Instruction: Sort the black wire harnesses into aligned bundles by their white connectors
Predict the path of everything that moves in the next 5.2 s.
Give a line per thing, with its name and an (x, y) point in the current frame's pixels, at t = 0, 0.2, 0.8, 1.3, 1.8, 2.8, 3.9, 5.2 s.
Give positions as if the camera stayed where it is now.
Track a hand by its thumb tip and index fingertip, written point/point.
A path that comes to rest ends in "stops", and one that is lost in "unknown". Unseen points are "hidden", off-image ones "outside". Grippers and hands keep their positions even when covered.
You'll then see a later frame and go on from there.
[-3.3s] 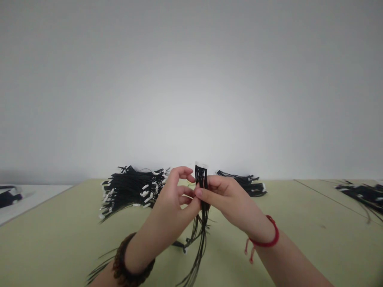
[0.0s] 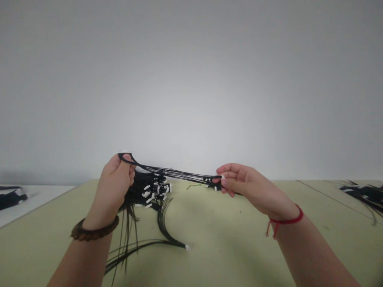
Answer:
bunch of black wire harnesses with white connectors: (144, 168) (144, 165) (159, 203) (187, 215) (193, 219) (211, 275) (200, 277) (191, 270)
right hand: (218, 181)/(217, 174) (219, 180)/(217, 172) (205, 244)/(198, 251) (204, 187)/(196, 183) (200, 189)/(196, 189) (200, 238)/(204, 246) (197, 229)/(199, 239) (192, 237)/(193, 240)

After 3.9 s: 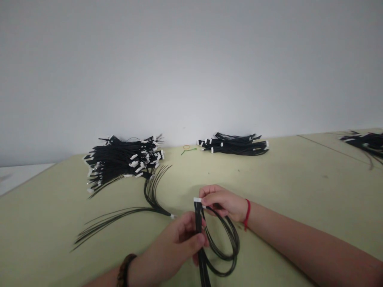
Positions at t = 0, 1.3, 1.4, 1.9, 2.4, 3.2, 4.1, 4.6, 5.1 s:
bunch of black wire harnesses with white connectors: (203, 243) (194, 238) (194, 239) (190, 242) (219, 244) (224, 261) (207, 252) (205, 253) (203, 251)
left hand: (211, 236)/(208, 230) (194, 220)/(202, 221) (197, 222)/(204, 223) (192, 220)/(197, 222) outside/(233, 284) (205, 243)/(205, 251) (194, 229)/(195, 244) (193, 218)/(191, 241) (196, 224)/(196, 230)
right hand: (197, 195)/(199, 204) (192, 206)/(194, 208) (192, 208)/(193, 208) (190, 203)/(192, 206) (192, 198)/(192, 204) (192, 218)/(194, 222) (192, 224)/(195, 225) (190, 227)/(194, 229) (191, 216)/(194, 216)

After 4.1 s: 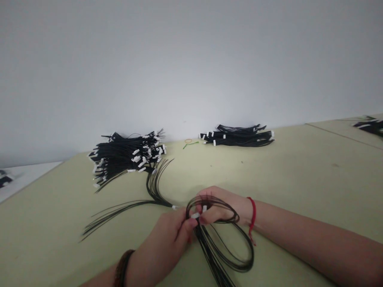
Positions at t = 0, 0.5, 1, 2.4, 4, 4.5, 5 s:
bunch of black wire harnesses with white connectors: (209, 242) (208, 243) (205, 240) (199, 238) (202, 226) (208, 238) (210, 242)
left hand: (196, 219)/(197, 233) (194, 209)/(193, 231) (197, 215)/(198, 220) (202, 216)/(202, 229) (192, 205)/(188, 212) (183, 244)/(195, 243) (199, 226)/(203, 238)
right hand: (194, 215)/(197, 216) (192, 218)/(196, 220) (193, 207)/(196, 207) (184, 225)/(194, 217) (187, 208)/(192, 236) (186, 222)/(199, 246) (190, 228)/(206, 251)

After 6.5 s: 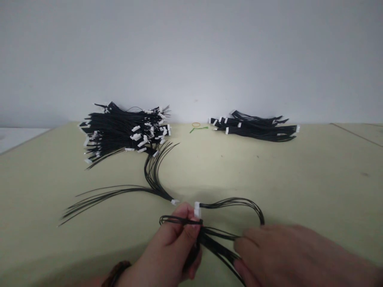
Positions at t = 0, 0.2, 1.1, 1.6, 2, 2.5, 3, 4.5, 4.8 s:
left hand: (203, 216)/(202, 225) (207, 217)/(201, 229) (201, 214)/(198, 228) (199, 212)/(198, 225) (200, 217)/(199, 234) (204, 213)/(198, 226) (202, 217)/(198, 234) (210, 225)/(205, 230) (206, 225)/(200, 228)

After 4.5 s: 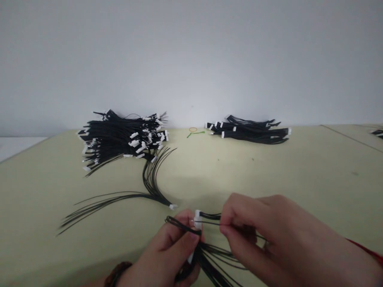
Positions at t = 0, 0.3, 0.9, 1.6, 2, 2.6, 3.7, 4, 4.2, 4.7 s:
bunch of black wire harnesses with white connectors: (206, 249) (204, 249) (203, 249) (207, 259) (206, 249) (200, 242) (206, 247) (205, 250) (204, 251) (202, 238)
left hand: (205, 228)/(202, 234) (201, 228)/(197, 232) (202, 226)/(198, 231) (208, 238)/(211, 242) (208, 225)/(207, 236) (206, 222)/(197, 232) (202, 219)/(195, 230) (200, 224)/(196, 237) (199, 223)/(197, 240) (199, 212)/(193, 223)
right hand: (233, 226)/(233, 236) (235, 225)/(242, 240) (230, 232)/(246, 256) (217, 239)/(220, 249) (214, 231)/(211, 235) (213, 243)/(207, 245) (226, 206)/(231, 217) (223, 226)/(228, 243) (224, 226)/(227, 242) (231, 230)/(231, 239)

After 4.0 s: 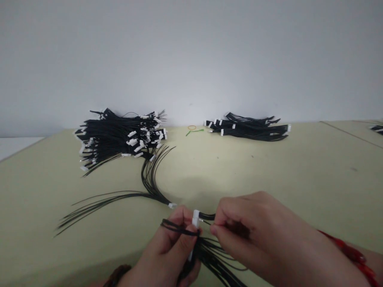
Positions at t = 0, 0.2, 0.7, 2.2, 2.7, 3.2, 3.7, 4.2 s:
bunch of black wire harnesses with white connectors: (205, 249) (204, 250) (202, 237) (201, 242) (208, 243) (210, 251) (197, 250) (200, 245)
left hand: (199, 223)/(196, 236) (199, 222)/(197, 238) (198, 211)/(193, 221) (197, 217)/(194, 230) (198, 222)/(191, 227) (200, 226)/(191, 235) (190, 228)/(192, 236) (196, 224)/(194, 232)
right hand: (223, 225)/(228, 241) (224, 224)/(228, 240) (231, 228)/(232, 238) (216, 246)/(220, 263) unknown

